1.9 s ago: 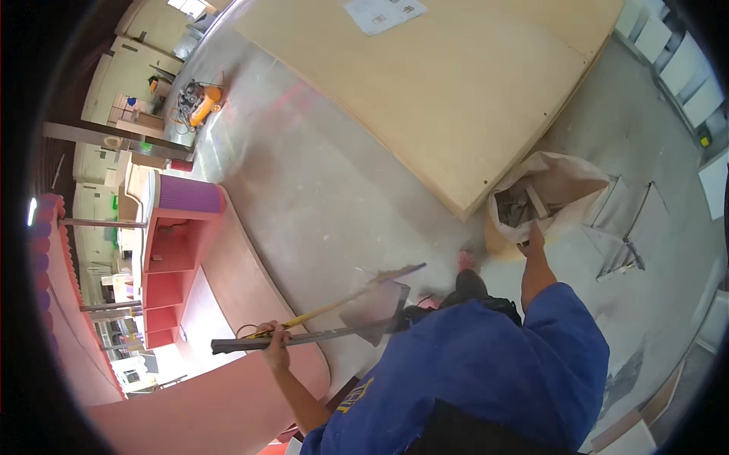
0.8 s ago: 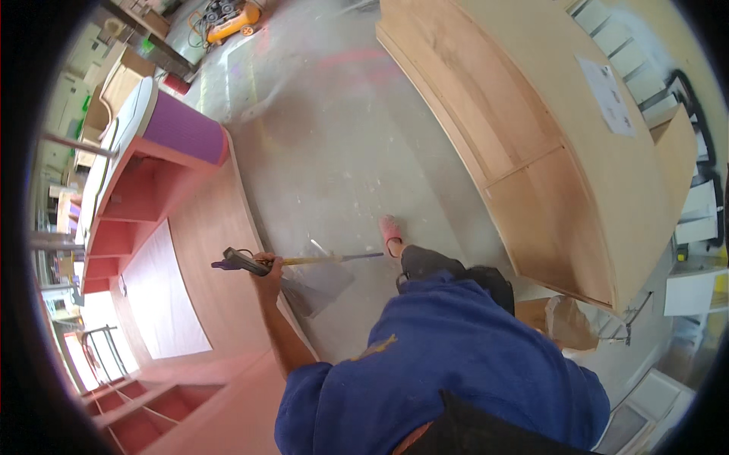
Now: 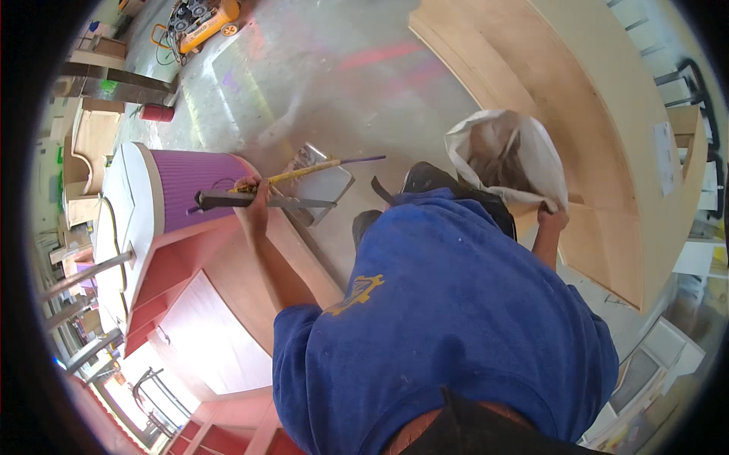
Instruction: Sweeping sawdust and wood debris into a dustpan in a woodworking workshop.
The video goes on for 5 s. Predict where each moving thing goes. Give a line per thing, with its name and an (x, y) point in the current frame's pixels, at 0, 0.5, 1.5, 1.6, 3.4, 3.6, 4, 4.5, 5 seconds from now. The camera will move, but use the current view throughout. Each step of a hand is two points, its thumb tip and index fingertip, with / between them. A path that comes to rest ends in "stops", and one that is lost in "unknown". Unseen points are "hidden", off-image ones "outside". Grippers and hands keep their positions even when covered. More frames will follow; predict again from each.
yellow-handled broom with purple head: (301, 172) (252, 87) outside outside (210, 16) (192, 40) (132, 100) (114, 137) (112, 151)
long-handled metal dustpan: (310, 189) (261, 96) outside outside hidden hidden hidden hidden hidden
brown paper sack of wood scraps: (506, 163) (461, 53) (429, 53) (429, 52) hidden hidden hidden hidden hidden
left hand: (264, 181)/(253, 182) (216, 93)/(207, 92) outside outside unknown
right hand: (556, 202)/(554, 198) (524, 90)/(520, 83) (440, 77)/(448, 80) (451, 72)/(458, 79) (196, 13)/(196, 13) (181, 41)/(187, 41) (129, 92)/(132, 93) (115, 128)/(116, 130) (114, 145)/(115, 144)

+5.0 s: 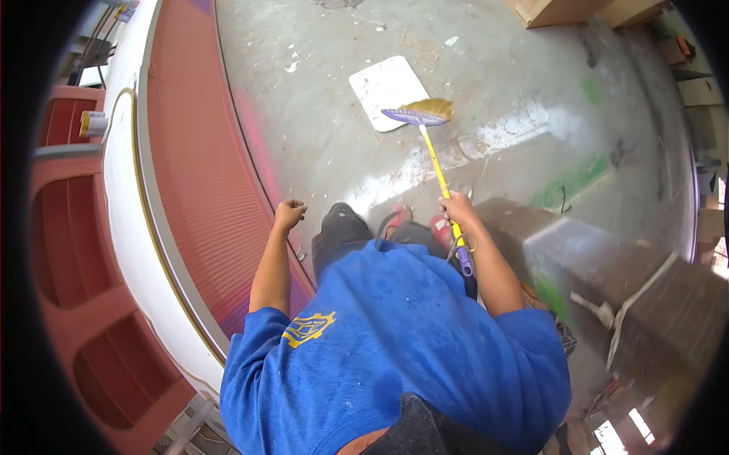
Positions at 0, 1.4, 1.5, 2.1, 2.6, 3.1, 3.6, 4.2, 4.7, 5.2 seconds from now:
yellow-handled broom with purple head: (436, 166) (463, 99) (462, 101) (447, 102) (492, 46) (568, 108) (587, 187) (642, 189) (671, 196) (681, 208)
white rounded square board: (390, 93) (395, 94) (393, 94) (400, 83) (439, 10) (569, 23) (610, 68) (646, 85) (674, 117) (666, 123)
left hand: (305, 207)/(303, 206) (384, 73)/(369, 72) (382, 72)/(367, 72) (381, 76)/(378, 72) (432, 2)/outside (557, 10)/(551, 4) (601, 47)/(602, 47) (639, 78)/(637, 73) (669, 106)/(669, 101) (663, 122)/(662, 119)
right hand: (442, 199)/(442, 202) (455, 125)/(459, 126) (453, 126)/(456, 127) (446, 121)/(447, 131) (498, 94)/(499, 94) (562, 125)/(561, 129) (574, 172)/(569, 178) (640, 185)/(637, 186) (669, 195)/(667, 196) (679, 204)/(676, 206)

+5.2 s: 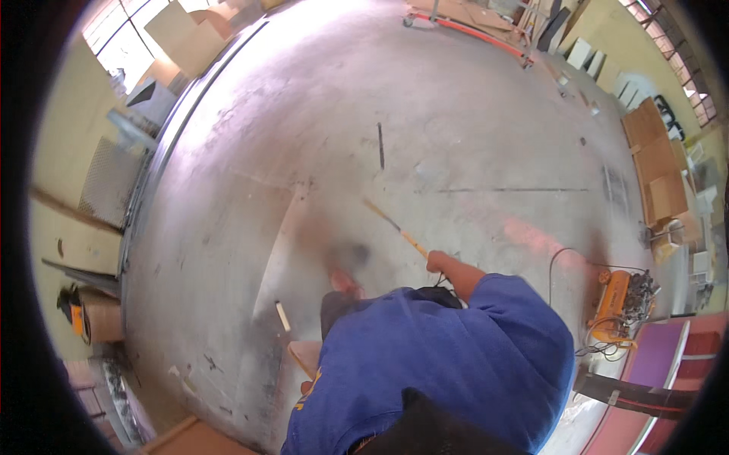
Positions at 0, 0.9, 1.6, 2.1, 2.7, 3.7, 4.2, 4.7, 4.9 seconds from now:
yellow-handled broom with purple head: (408, 238) (334, 137) (275, 82) (253, 46) (225, 65) (243, 102) (233, 154) (272, 139) (302, 149)
white rounded square board: (304, 358) (217, 213) (185, 118) (168, 84) (165, 88) hidden hidden hidden hidden
left hand: (318, 367)/(309, 367) (212, 225)/(206, 231) (176, 123)/(175, 126) (160, 88)/(159, 89) (158, 93)/(157, 92) (213, 80)/(215, 83) (278, 16)/(281, 16) outside outside
right hand: (430, 267)/(433, 264) (339, 135)/(343, 136) (291, 81)/(296, 83) (261, 48)/(263, 48) (225, 53)/(226, 52) (219, 117)/(221, 124) (221, 147)/(220, 149) (308, 131)/(303, 132) (390, 151)/(384, 155)

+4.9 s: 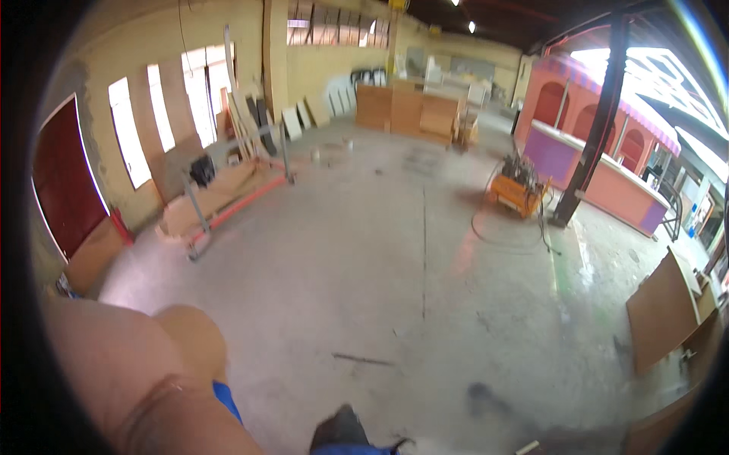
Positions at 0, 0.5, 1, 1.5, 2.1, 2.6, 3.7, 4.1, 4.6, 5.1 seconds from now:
yellow-handled broom with purple head: (431, 448) (468, 382) (435, 288) (395, 210) (402, 189) (393, 166) (363, 134) (368, 137) (370, 130) (365, 124)
left hand: (337, 192)/(316, 109) (298, 135)/(297, 115) (298, 273)/(298, 267) (311, 261)/(309, 263) (336, 169)/(333, 170) (320, 177)/(319, 181) (311, 137)/(308, 140) (315, 135)/(313, 138) (318, 129)/(316, 132) (313, 135)/(312, 138)
right hand: (451, 355)/(454, 361) (483, 401)/(485, 406) (447, 310)/(452, 314) (408, 226)/(412, 229) (405, 194)/(411, 198) (398, 167)/(400, 169) (367, 136)/(369, 136) (369, 138)/(373, 141) (370, 129)/(373, 131) (366, 124)/(368, 126)

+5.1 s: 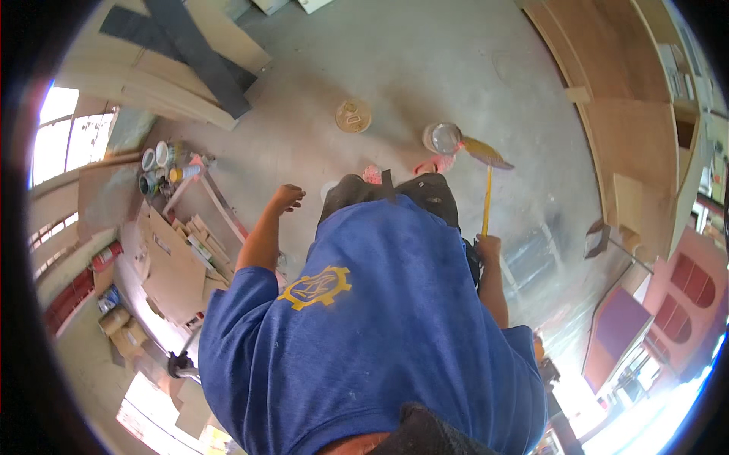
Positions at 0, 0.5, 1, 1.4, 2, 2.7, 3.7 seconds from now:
yellow-handled broom with purple head: (487, 191) (484, 182) (497, 131) (478, 71) (454, 101) outside outside
paint can with blue and yellow label: (353, 116) (353, 116) (353, 116) (353, 116) (353, 116) (353, 116) (339, 37)
left hand: (304, 192)/(302, 191) (356, 93)/(350, 85) (296, 117)/(290, 116) (298, 73)/(297, 77) (312, 16)/(311, 19) (294, 48)/(291, 48) (336, 13)/(338, 8)
right hand: (477, 237)/(479, 243) (477, 233)/(479, 239) (500, 169)/(502, 175) (491, 119)/(495, 128) (451, 147)/(453, 158) (469, 7)/(470, 4) (484, 0)/(486, 6)

